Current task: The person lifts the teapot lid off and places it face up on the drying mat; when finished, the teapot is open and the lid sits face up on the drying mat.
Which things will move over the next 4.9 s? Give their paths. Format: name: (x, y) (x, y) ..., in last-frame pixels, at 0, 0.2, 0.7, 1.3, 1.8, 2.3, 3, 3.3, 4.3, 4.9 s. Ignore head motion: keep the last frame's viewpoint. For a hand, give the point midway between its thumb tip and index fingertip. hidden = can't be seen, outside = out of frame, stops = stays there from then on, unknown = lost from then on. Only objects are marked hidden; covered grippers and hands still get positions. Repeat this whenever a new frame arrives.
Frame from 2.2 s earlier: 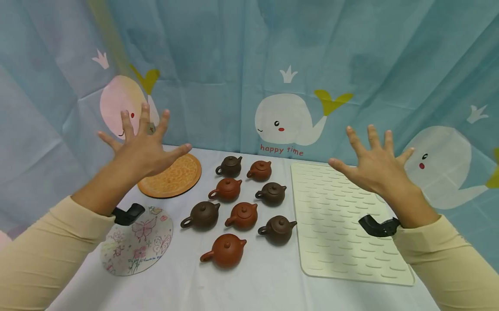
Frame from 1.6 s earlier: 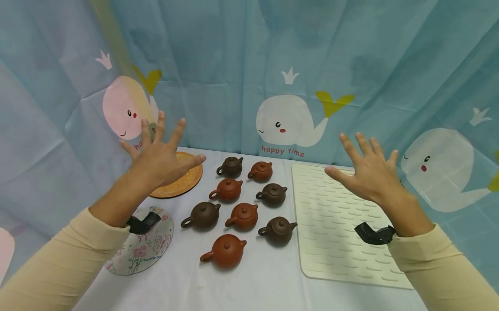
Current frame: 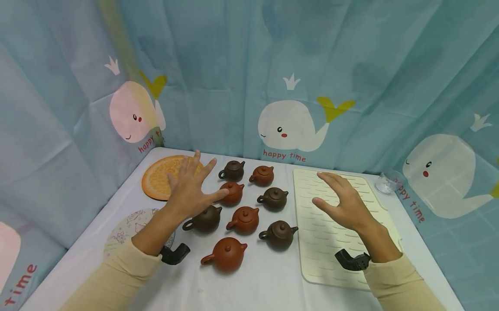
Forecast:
dark brown teapot lid: (281, 230) (281, 230) (281, 230) (281, 230) (281, 230) (281, 230) (281, 230) (281, 230) (282, 227) (286, 216)
left hand: (215, 176) (219, 180) (227, 190) (235, 199) (245, 212) (257, 222) (262, 232) (260, 233) stops
right hand: (313, 189) (310, 193) (305, 201) (299, 206) (289, 212) (280, 220) (276, 228) (275, 229) (278, 227) (287, 219)

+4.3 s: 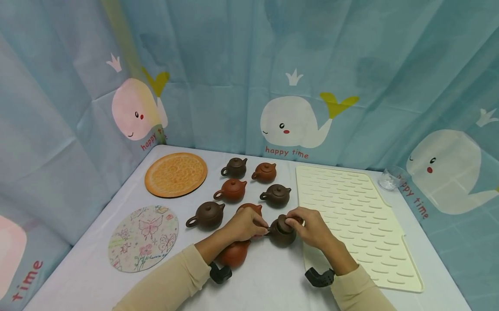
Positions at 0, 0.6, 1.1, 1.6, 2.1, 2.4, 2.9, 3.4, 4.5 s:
dark brown teapot lid: (285, 224) (290, 212) (296, 213) (302, 208) (317, 207) (333, 213) (365, 230) (382, 252) (387, 265)
right hand: (281, 223) (290, 216) (294, 209) (302, 207) (317, 210) (332, 216) (364, 231) (379, 253) (384, 267)

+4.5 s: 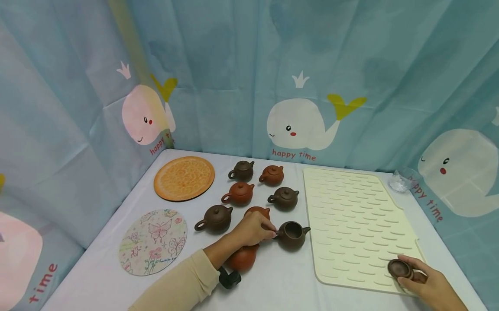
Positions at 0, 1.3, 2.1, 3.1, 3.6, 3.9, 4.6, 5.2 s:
left hand: (271, 235) (242, 210) (216, 231) (215, 254) (215, 260) stops
right hand: (397, 272) (398, 234) (339, 220) (255, 232) (237, 241) (232, 248) (230, 252) (237, 243)

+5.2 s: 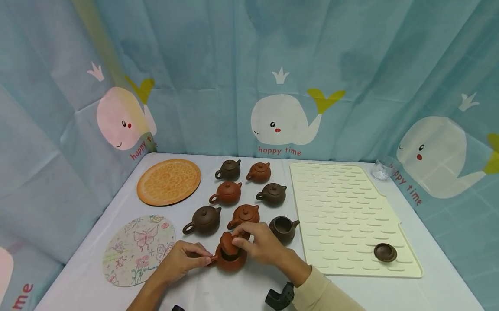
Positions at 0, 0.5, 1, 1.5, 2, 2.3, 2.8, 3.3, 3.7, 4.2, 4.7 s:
larger red clay teapot lid: (228, 244) (232, 233) (242, 222) (258, 216) (292, 219) (313, 227) (336, 241) (351, 251) stops
left hand: (206, 262) (206, 262) (206, 261) (206, 262) (206, 261) (206, 261) (206, 261) (205, 261) (206, 260) (203, 247) (207, 226)
right hand: (227, 243) (234, 235) (237, 219) (250, 216) (285, 222) (307, 228) (331, 240) (344, 251) (344, 253) (343, 254) (355, 244)

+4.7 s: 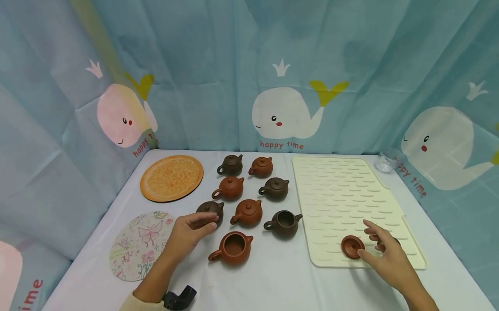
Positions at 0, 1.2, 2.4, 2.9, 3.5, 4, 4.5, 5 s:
smaller red clay teapot lid: (249, 207) (249, 207) (249, 207) (248, 208) (247, 204) (247, 199) (254, 190) (267, 185)
left hand: (210, 221) (231, 217) stops
right hand: (358, 237) (295, 200) (241, 204) (239, 208) (240, 201) (246, 198) (251, 186) (261, 184)

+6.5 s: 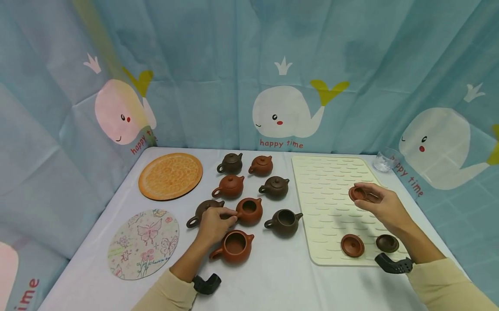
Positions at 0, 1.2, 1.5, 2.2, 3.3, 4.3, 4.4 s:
smaller red clay teapot lid: (358, 194) (370, 214) stops
left hand: (231, 217) (231, 217) (231, 217) (220, 209) (184, 212) (188, 219) (188, 219)
right hand: (351, 195) (363, 216) (362, 217) (371, 204) (343, 191) (274, 184) (265, 183)

